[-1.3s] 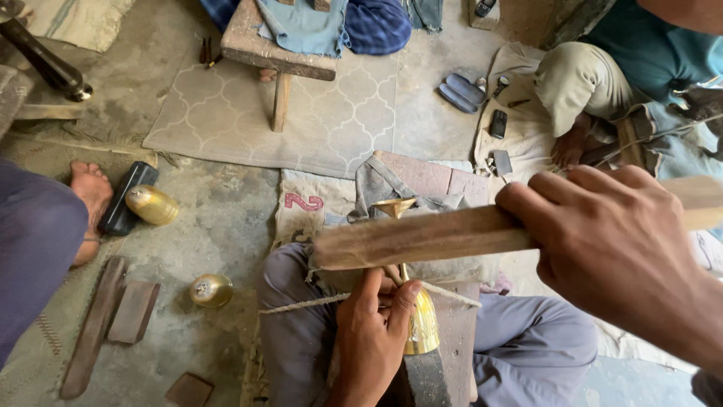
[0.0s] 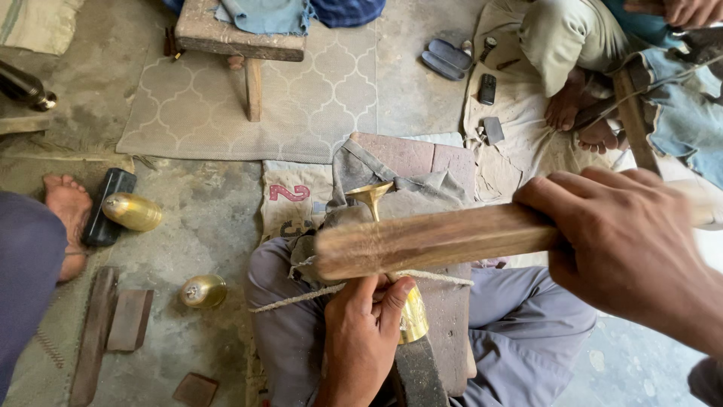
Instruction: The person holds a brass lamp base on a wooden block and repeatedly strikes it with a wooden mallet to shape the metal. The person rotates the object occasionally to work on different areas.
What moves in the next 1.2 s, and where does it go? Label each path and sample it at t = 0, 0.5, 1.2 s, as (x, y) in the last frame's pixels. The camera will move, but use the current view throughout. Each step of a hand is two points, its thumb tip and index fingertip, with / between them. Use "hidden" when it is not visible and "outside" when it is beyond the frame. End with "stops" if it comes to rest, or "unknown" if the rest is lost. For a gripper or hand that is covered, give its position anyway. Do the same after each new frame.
long wooden mallet stick: (511, 227) (513, 229) (519, 241)
left hand: (411, 279)/(398, 282) (418, 282)/(397, 284) (404, 274)/(395, 263)
right hand: (546, 228)/(526, 201) (550, 231)/(530, 208) (564, 272)/(568, 235)

